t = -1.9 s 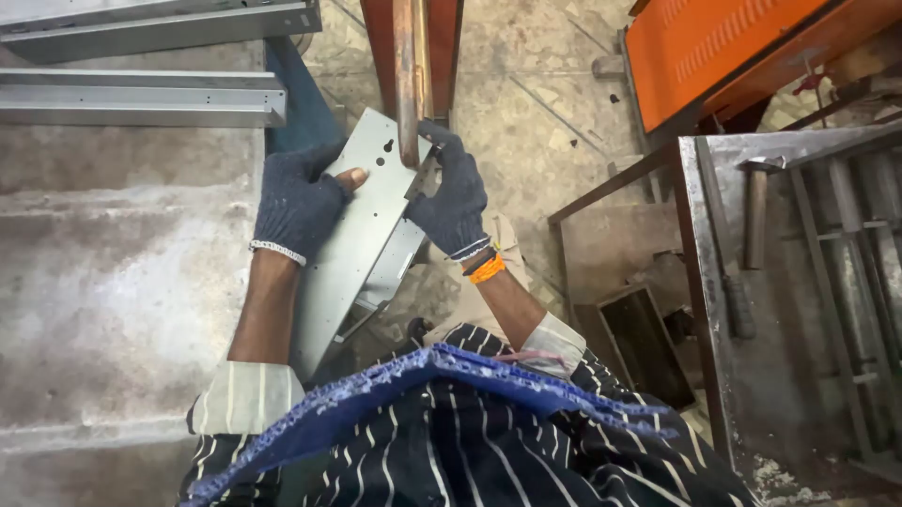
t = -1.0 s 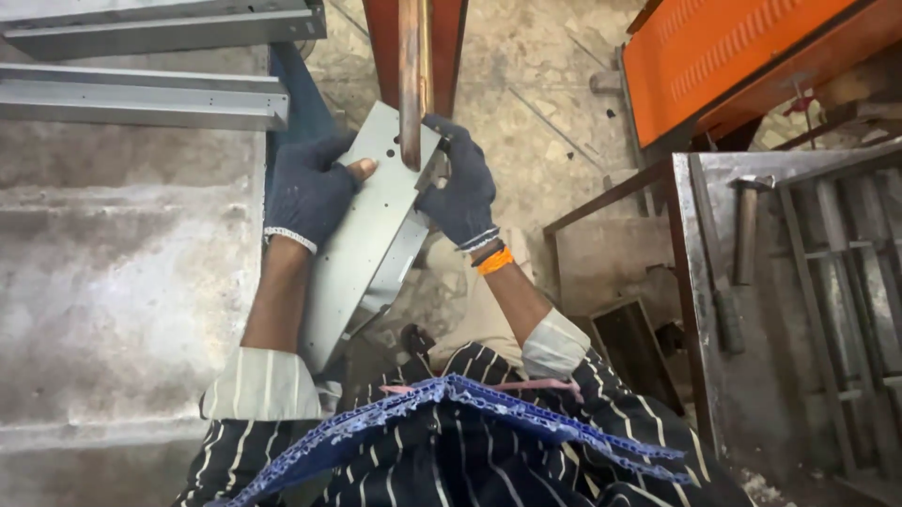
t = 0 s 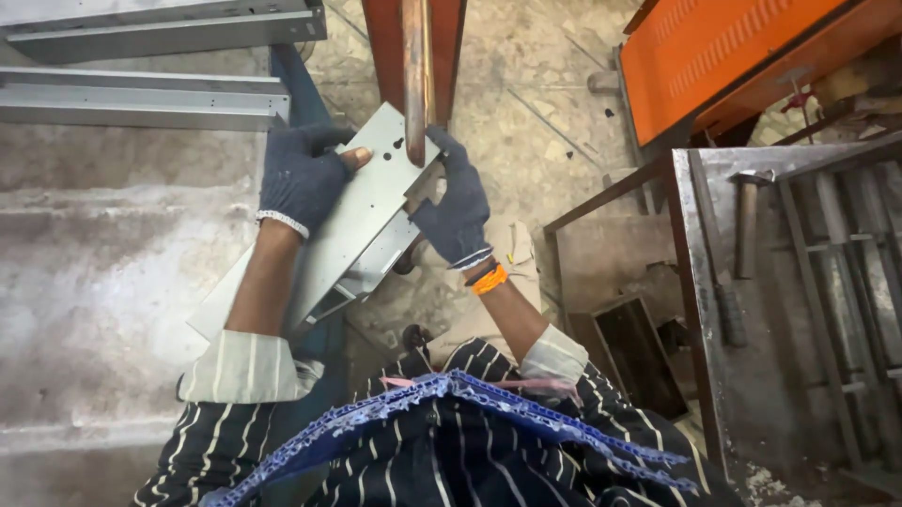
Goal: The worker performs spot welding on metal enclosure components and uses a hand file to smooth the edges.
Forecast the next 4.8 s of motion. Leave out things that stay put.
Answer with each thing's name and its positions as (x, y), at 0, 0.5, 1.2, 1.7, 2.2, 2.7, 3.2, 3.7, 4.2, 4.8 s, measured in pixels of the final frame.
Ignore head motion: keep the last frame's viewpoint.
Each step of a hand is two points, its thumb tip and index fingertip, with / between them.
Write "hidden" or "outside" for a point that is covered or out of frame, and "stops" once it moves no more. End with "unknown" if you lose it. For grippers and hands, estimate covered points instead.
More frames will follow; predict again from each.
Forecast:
grey metal enclosure frame: (348, 230) (348, 238) (302, 222) (307, 215) (323, 260) (344, 295) (424, 313) (483, 292) (591, 296) (853, 380)
small flat metal file: hidden hidden hidden hidden hidden hidden (472, 221) (578, 208) (659, 165) (694, 147)
left hand: (364, 155)/(349, 133) (368, 151)/(355, 139) (368, 139)/(345, 135) (369, 137)/(345, 132) (349, 144)/(336, 175) (342, 189)/(334, 232) (472, 222)/(463, 207) (574, 227)/(558, 234) (646, 187)/(631, 205) (688, 163)/(692, 166)
right hand: (408, 195)/(436, 133) (409, 190)/(436, 124) (390, 233)/(431, 159) (400, 235)/(429, 163) (422, 207)/(429, 166) (449, 236)/(445, 220) (498, 220)/(491, 209) (577, 342)/(584, 300) (618, 358)/(658, 353) (858, 282)/outside

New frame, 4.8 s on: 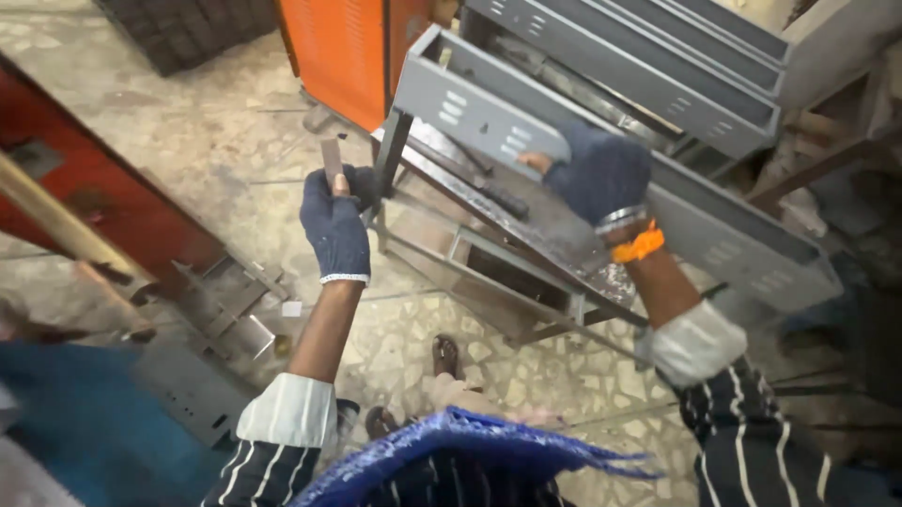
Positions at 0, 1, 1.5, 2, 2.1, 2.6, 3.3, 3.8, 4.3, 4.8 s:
grey metal enclosure frame: (571, 232) (571, 151) (575, 143) (577, 142) (576, 141) (583, 143) (579, 150) (554, 160) stops
small flat metal file: (333, 161) (438, 192) hidden hidden hidden hidden hidden (424, 185) hidden hidden
hammer with dark handle: (458, 145) hidden hidden (427, 157) (413, 150) (410, 150) (412, 154) (427, 169) stops
left hand: (341, 175)/(350, 172) (440, 194)/(437, 187) (447, 185)/(454, 170) (440, 201)/(448, 183) (441, 182)/(448, 172) (431, 183)/(438, 176) (451, 195)/(454, 167) (414, 194)/(420, 176) (354, 246)/(351, 245) (296, 297)/(309, 300)
right hand: (518, 160)/(563, 145) (519, 77)/(567, 77) (521, 79)/(564, 80) (527, 82)/(570, 84) (528, 80)/(571, 81) (518, 90)/(548, 84) (506, 87)/(531, 81) (457, 108)/(457, 81) (300, 231)/(303, 214) (240, 257)/(241, 255)

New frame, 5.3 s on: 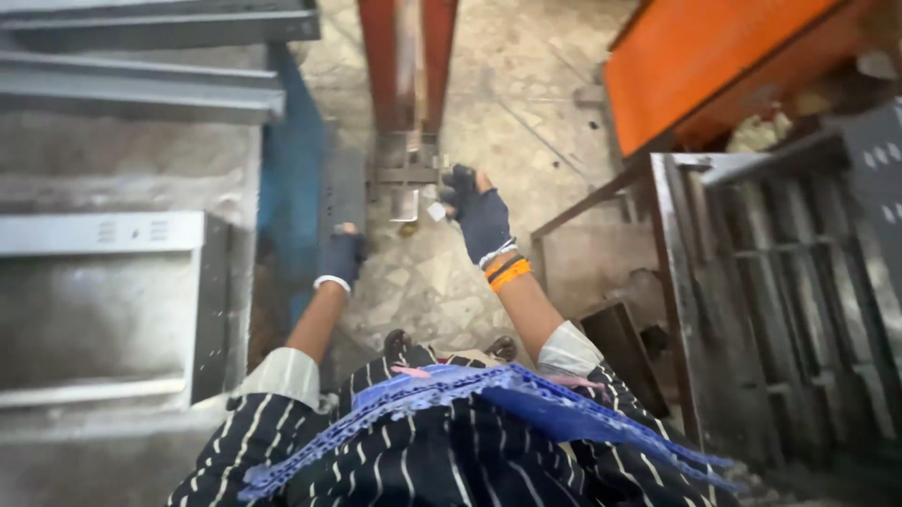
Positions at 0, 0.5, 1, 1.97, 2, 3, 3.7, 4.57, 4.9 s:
grey metal enclosure frame: (113, 310) (74, 295) (127, 285) (484, 315) (501, 321) (506, 301) (418, 253) (422, 240) (416, 246)
left hand: (354, 227)/(358, 248) (213, 272)/(210, 287) (288, 249)/(277, 252) (575, 251)/(560, 274) (578, 251)/(560, 273) (467, 300)/(489, 323) (400, 243)/(420, 269) (355, 163)/(347, 145) (367, 155)/(364, 135)
right hand: (485, 170)/(456, 169) (383, 220)/(378, 223) (408, 238)/(403, 238) (566, 241)/(545, 243) (575, 237)/(551, 241) (490, 222)/(463, 204) (429, 252)/(442, 162) (429, 252)/(433, 160) (427, 253)/(428, 162)

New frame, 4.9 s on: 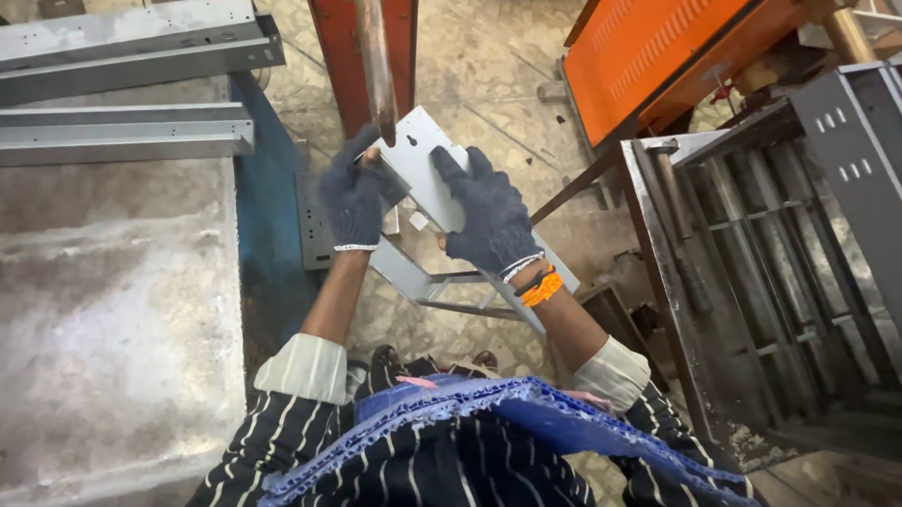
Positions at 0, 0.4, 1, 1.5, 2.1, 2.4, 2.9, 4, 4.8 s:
grey metal enclosure frame: (451, 225) (452, 225) (449, 223) (467, 231) (463, 235) (467, 238) (476, 244) (472, 244) (465, 238)
left hand: (373, 152)/(368, 132) (381, 137)/(380, 122) (393, 138)/(392, 120) (438, 191)/(386, 128) (420, 166)/(381, 133) (425, 163)/(378, 135) (406, 167)/(382, 147) (409, 174)/(384, 147) (421, 170)/(373, 142)

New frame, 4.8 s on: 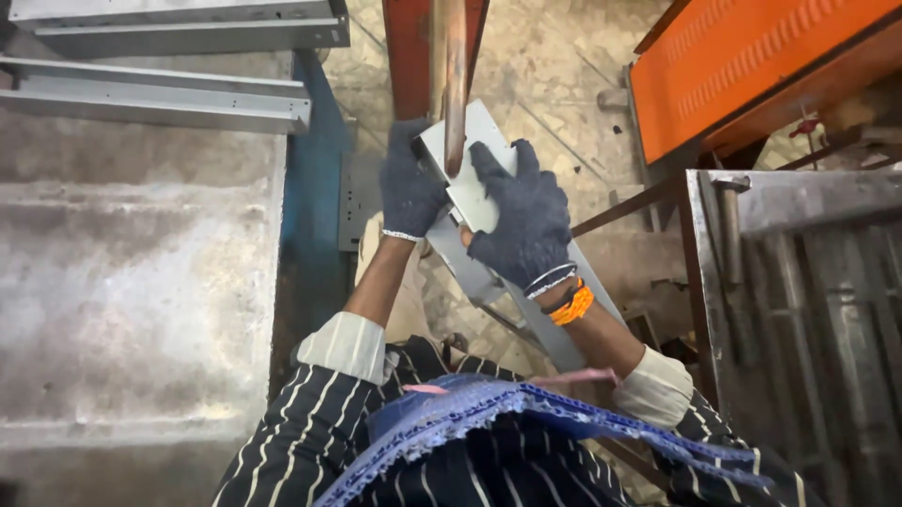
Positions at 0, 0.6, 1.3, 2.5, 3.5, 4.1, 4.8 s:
grey metal enclosure frame: (505, 239) (532, 219) (557, 202) (470, 252) (514, 301) (512, 311) (481, 300)
left hand: (469, 163)/(424, 128) (475, 194)/(436, 131) (484, 198)/(433, 157) (472, 220)/(469, 157) (417, 258)/(415, 233) (399, 215)/(401, 215) (510, 256)/(503, 243)
right hand: (468, 235)/(476, 147) (498, 224)/(492, 140) (520, 224)/(491, 151) (474, 256)/(541, 178) (483, 318)/(522, 224) (616, 338)/(715, 224) (523, 316)/(518, 288)

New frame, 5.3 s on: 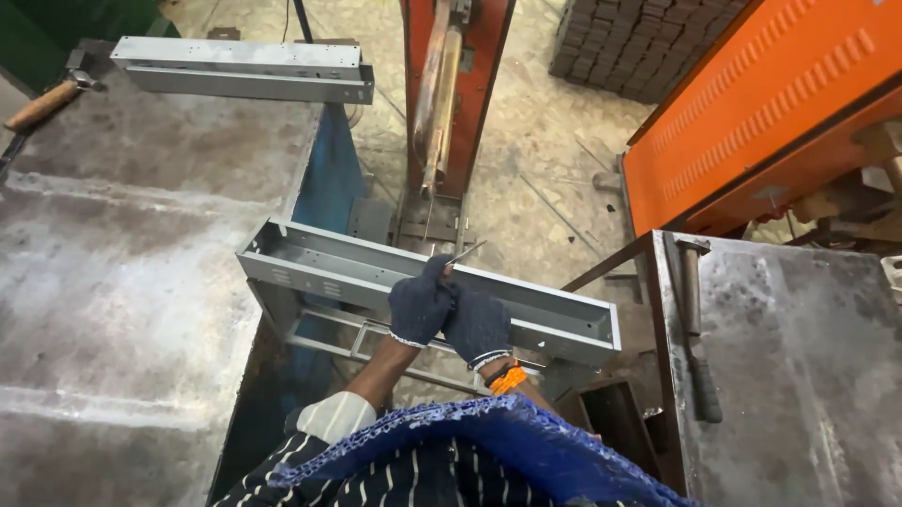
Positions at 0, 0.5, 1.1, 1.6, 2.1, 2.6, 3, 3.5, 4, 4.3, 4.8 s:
grey metal enclosure frame: (423, 307) (449, 300) (367, 293) (342, 304) (381, 245) (372, 224) (376, 218) (376, 217) (367, 227) stops
small flat metal file: (467, 253) (234, 188) (336, 204) (358, 210) (368, 154) (373, 132) (383, 126) (379, 131) (378, 153) (390, 174) (386, 195)
left hand: (447, 273)/(449, 259) (231, 207)/(248, 204) (313, 210)/(326, 229) (338, 216)/(342, 230) (349, 162)/(365, 175) (355, 138)/(367, 152) (364, 132)/(376, 148) (360, 134)/(371, 152) (362, 161)/(372, 167) (372, 184)/(377, 182) (379, 201)/(382, 176)
right hand: (444, 309)/(449, 303) (464, 314)/(482, 295) (467, 319)/(475, 305) (436, 258)/(436, 243) (415, 229)/(458, 156) (405, 213)/(456, 144) (405, 206)/(450, 146) (404, 203)/(444, 151) (404, 210)/(451, 153) (414, 191)/(433, 189) (397, 198)/(407, 190)

